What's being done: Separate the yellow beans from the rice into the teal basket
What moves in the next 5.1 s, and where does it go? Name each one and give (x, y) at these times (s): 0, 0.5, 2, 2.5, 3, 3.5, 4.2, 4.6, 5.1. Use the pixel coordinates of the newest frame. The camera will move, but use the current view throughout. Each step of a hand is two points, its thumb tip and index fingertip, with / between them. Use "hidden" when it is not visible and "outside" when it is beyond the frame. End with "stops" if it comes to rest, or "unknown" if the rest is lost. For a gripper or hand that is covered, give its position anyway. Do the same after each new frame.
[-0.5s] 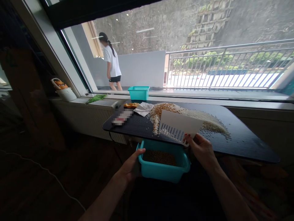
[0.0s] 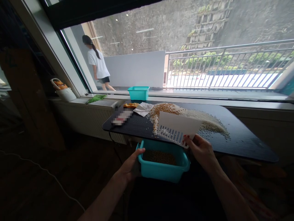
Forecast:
white slotted plastic scraper: (177, 129) (170, 131) (185, 129) (178, 125) (177, 126) (174, 129) (175, 130) (180, 127) (173, 125)
right hand: (184, 136)/(183, 135) (178, 138)/(177, 139) (188, 139)/(188, 140) (182, 133)/(182, 135) (182, 134)/(182, 136) (181, 137)/(180, 137) (181, 139)/(180, 138) (184, 137)/(184, 139) (177, 133)/(177, 136)

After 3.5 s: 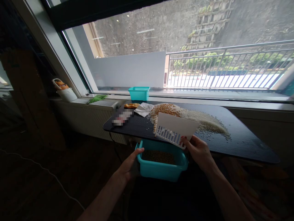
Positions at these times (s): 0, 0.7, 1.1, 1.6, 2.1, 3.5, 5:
teal plastic basket: (162, 161) (162, 161) (162, 161) (162, 162) (156, 161) (153, 159) (154, 158)
white slotted plastic scraper: (175, 130) (175, 131) (181, 128) (174, 126) (165, 124) (169, 122) (170, 124)
left hand: (144, 148)/(150, 150) (144, 148)/(150, 149) (144, 148)/(150, 149) (144, 148)/(150, 149) (140, 148)/(146, 149) (136, 146)/(143, 147) (136, 146)/(143, 148)
right hand: (181, 137)/(180, 137) (182, 139)/(180, 139) (184, 138)/(184, 139) (177, 133)/(178, 137) (170, 131)/(171, 133) (175, 128)/(175, 130) (176, 130)/(176, 132)

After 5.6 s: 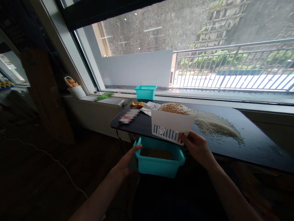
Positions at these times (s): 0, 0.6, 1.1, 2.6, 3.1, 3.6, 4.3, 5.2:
teal plastic basket: (159, 158) (163, 160) (162, 160) (156, 157) (157, 156) (157, 157) (159, 158) (168, 162)
white slotted plastic scraper: (171, 127) (181, 123) (176, 120) (175, 124) (175, 124) (175, 128) (170, 128) (208, 128)
left hand: (143, 145)/(148, 147) (146, 145)/(151, 148) (145, 145)/(151, 147) (139, 144)/(145, 145) (141, 144)/(147, 146) (141, 144)/(147, 146) (142, 145)/(148, 147) (151, 147)/(157, 149)
right hand: (179, 134)/(179, 136) (185, 134)/(185, 133) (182, 128)/(183, 130) (180, 134)/(181, 134) (181, 134)/(181, 133) (182, 138)/(183, 137) (173, 137)/(175, 140) (203, 135)/(204, 142)

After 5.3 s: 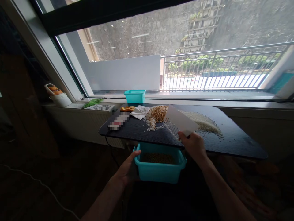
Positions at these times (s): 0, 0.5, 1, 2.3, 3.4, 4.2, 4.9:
teal plastic basket: (160, 163) (160, 164) (160, 165) (159, 160) (155, 164) (138, 160) (150, 162)
white slotted plastic scraper: (179, 124) (195, 122) (193, 127) (171, 118) (171, 119) (150, 129) (170, 121)
left hand: (141, 150)/(149, 153) (143, 151)/(149, 153) (143, 151)/(148, 154) (141, 150)/(147, 152) (137, 152)/(143, 153) (121, 151)/(127, 151) (133, 150)/(140, 152)
right hand: (183, 132)/(184, 138) (195, 129)/(197, 135) (196, 134)/(198, 141) (176, 122)/(175, 123) (179, 122)/(177, 124) (159, 131)/(159, 133) (177, 124)/(176, 127)

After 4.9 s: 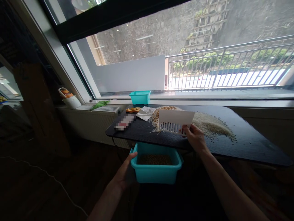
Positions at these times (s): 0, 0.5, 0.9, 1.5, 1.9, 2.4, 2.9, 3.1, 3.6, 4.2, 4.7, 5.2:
teal plastic basket: (156, 164) (157, 164) (157, 164) (158, 164) (158, 164) (163, 165) (164, 165) (164, 165) (164, 165) (166, 166) stops
white slotted plastic scraper: (175, 122) (174, 123) (170, 124) (171, 124) (166, 130) (174, 122) (174, 124) (172, 126) (193, 111) (190, 117) (185, 118) (192, 123)
left hand: (139, 151)/(145, 153) (140, 151)/(147, 153) (140, 151)/(148, 153) (140, 151)/(148, 153) (140, 151)/(148, 152) (144, 150)/(153, 153) (145, 150)/(154, 153) (145, 150)/(154, 153) (145, 150)/(153, 153) stops
right hand: (183, 125)/(183, 128) (182, 126)/(182, 129) (179, 127)/(179, 129) (181, 127)/(180, 129) (179, 130)/(178, 133) (182, 124)/(181, 127) (184, 125)/(182, 129) (184, 127)/(182, 130) (194, 119)/(194, 119) (194, 123)/(194, 125) (189, 124)/(189, 124) (197, 130)/(197, 131)

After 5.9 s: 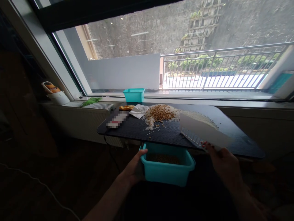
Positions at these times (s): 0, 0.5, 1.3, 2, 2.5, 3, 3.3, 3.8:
teal plastic basket: (167, 165) (155, 161) (150, 159) (156, 160) (155, 161) (162, 162) (173, 166) (178, 169)
white slotted plastic scraper: (202, 133) (162, 132) (152, 120) (174, 123) (152, 126) (181, 123) (198, 124) (193, 137)
left hand: (147, 149)/(154, 152) (138, 148)/(145, 150) (133, 147)/(141, 149) (138, 147)/(146, 150) (139, 148)/(146, 150) (144, 147)/(151, 151) (153, 148)/(160, 152) (156, 149)/(163, 153)
right hand: (205, 145)/(206, 146) (169, 140)/(168, 138) (157, 128)/(157, 132) (177, 130)/(178, 134) (158, 134)/(159, 139) (184, 131)/(185, 135) (202, 133)/(202, 135) (202, 143)/(201, 145)

